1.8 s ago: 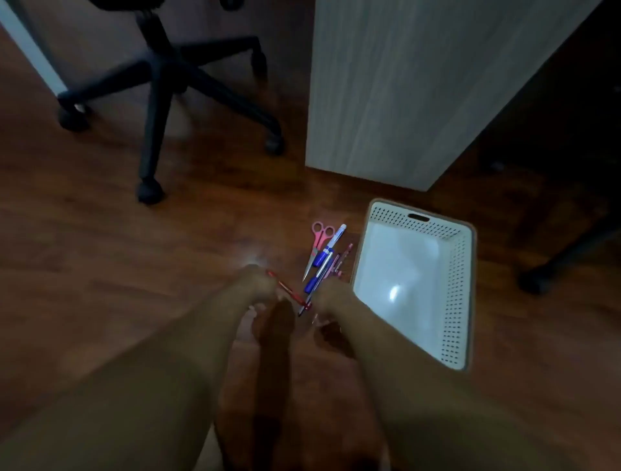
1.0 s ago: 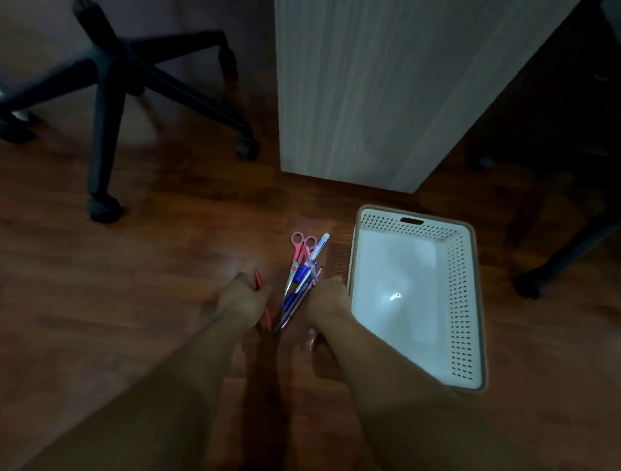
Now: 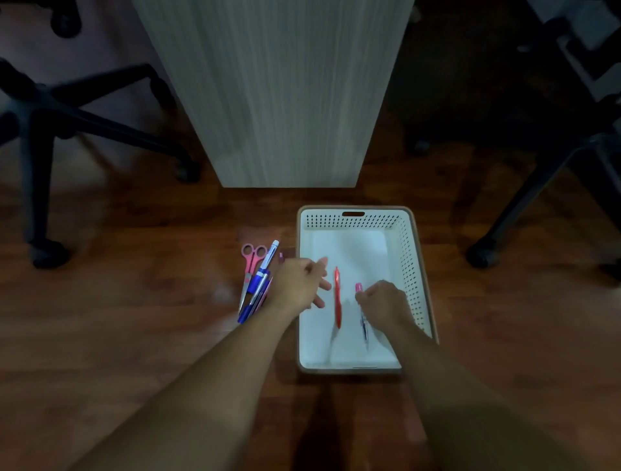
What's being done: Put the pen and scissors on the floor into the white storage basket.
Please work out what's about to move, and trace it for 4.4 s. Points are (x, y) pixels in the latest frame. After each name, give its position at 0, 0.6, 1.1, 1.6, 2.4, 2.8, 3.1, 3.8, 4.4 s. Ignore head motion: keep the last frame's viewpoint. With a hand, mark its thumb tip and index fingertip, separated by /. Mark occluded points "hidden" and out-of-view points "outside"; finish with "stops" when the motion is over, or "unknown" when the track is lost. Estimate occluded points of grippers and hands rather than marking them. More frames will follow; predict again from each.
clear pen with pink cap: (280, 259) (280, 259) (291, 261) (273, 279) (380, 293) (363, 301) stops
thin pink pencil: (263, 296) hidden hidden (234, 295) (338, 286) (330, 288) stops
thin dark blue pen: (256, 299) (256, 299) (256, 299) (256, 299) (256, 299) (256, 299) (256, 299) (260, 321) (324, 245)
slim white pen with blue cap: (251, 297) (251, 297) (251, 297) (251, 297) (251, 297) (251, 297) (251, 297) (250, 307) (282, 260)
left hand: (324, 258)/(325, 277) (269, 307)/(260, 305) (255, 316)/(246, 313) (243, 311)/(237, 314) (338, 292)/(340, 304) (290, 255)/(299, 270) (243, 293)/(242, 294) (248, 324)/(244, 325) (293, 270)/(285, 279)
right hand: (358, 291)/(363, 310) (271, 273)/(274, 277) (274, 291)/(283, 279) (260, 303)/(272, 300) (371, 296)/(385, 306) (354, 258)/(365, 277) (281, 268)/(281, 280) (264, 311)/(271, 314) (327, 238)/(332, 250)

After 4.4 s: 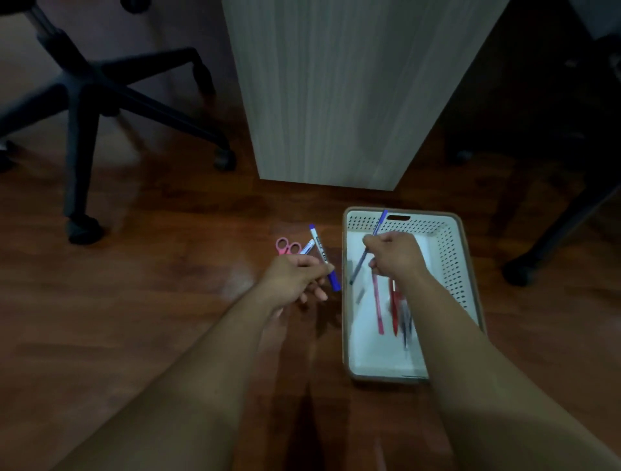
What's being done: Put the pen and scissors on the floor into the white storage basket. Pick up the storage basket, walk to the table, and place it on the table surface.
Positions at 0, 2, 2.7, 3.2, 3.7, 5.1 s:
thin dark blue pen: (369, 247) (400, 309) stops
slim white pen with blue cap: (325, 258) (362, 297) stops
thick white marker with blue cap: (307, 249) (292, 270) (407, 266) (403, 288) stops
pink-handled scissors: (287, 250) (268, 260) (365, 239) (371, 264) (360, 249) (360, 249)
white storage basket: (410, 293) (410, 293) (410, 293) (410, 293) (378, 292) (341, 251)
left hand: (332, 269)/(324, 277) (274, 289)/(262, 289) (359, 268)/(358, 269) (355, 265)/(359, 269) (318, 258)/(313, 217) (272, 230)/(281, 222)
right hand: (367, 240)/(370, 253) (290, 281)/(304, 279) (386, 266)/(393, 279) (397, 273)/(401, 279) (429, 247)/(444, 230) (405, 238)/(396, 241)

